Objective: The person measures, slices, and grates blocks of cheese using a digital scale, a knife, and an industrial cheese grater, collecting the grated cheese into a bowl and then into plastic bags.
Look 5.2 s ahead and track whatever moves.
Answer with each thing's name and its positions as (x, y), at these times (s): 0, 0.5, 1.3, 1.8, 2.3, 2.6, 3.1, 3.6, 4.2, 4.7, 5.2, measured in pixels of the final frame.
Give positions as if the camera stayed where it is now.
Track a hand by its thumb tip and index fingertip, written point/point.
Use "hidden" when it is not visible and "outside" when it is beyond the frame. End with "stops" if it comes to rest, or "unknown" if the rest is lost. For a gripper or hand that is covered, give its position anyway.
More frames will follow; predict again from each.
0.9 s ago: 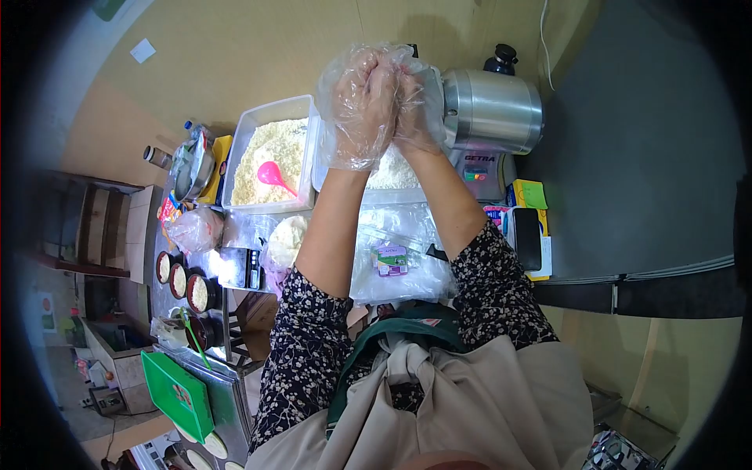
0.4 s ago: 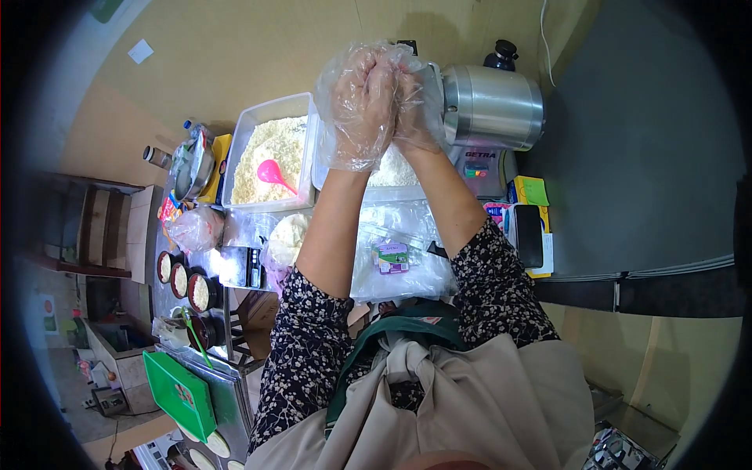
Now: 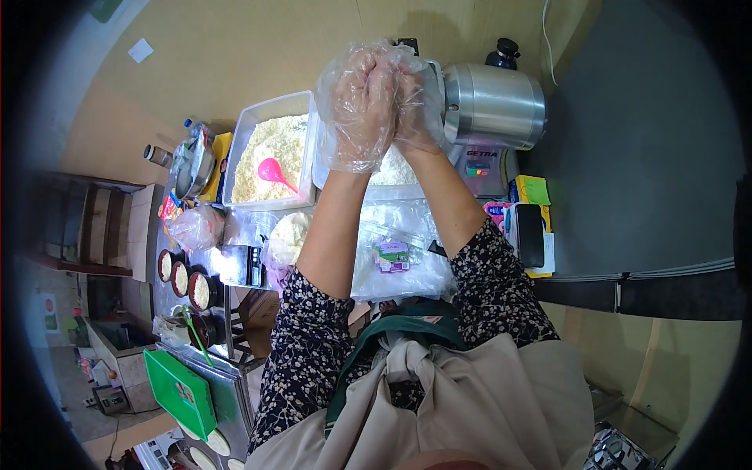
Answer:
left hand: (387, 63)/(393, 64) (386, 65)/(394, 70) (384, 70)/(395, 73) (380, 75)/(389, 73) (383, 78)/(390, 78) (383, 79)/(389, 75) (384, 84)/(389, 79) (385, 88)/(391, 85) (386, 91)/(387, 85) (382, 94)/(383, 89) (392, 96)/(392, 85)
right hand: (385, 67)/(373, 65) (389, 69)/(373, 70) (389, 75)/(374, 75) (403, 85)/(383, 78) (418, 86)/(398, 74) (417, 84)/(399, 76) (420, 89)/(402, 82) (417, 90)/(400, 83) (418, 94)/(405, 86) (414, 100)/(406, 90) (411, 103)/(407, 92)

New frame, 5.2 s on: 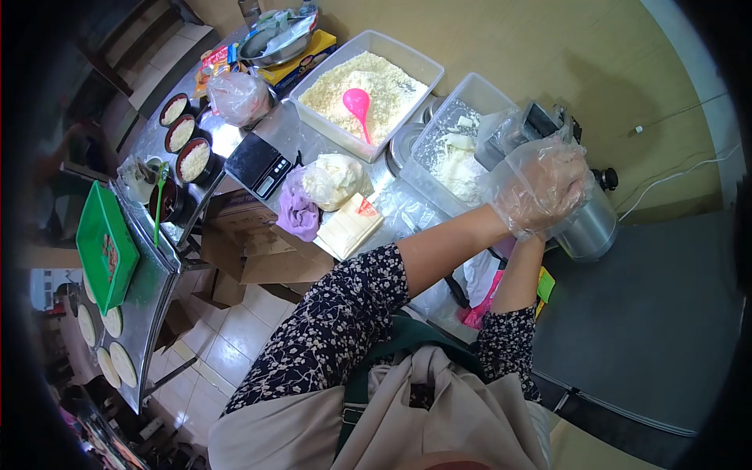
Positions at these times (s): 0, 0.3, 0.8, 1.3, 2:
metal cheese grater press lever: (566, 164) (569, 164) (591, 123) (575, 151) (557, 156)
left hand: (580, 186)/(583, 177) (583, 195)/(588, 177) (294, 175)/(291, 153) (301, 150)/(296, 151) (310, 189)/(303, 192)
right hand: (557, 181)/(555, 167) (553, 181)/(556, 168) (637, 121)/(619, 126) (600, 164)/(590, 158) (565, 172)/(553, 176)

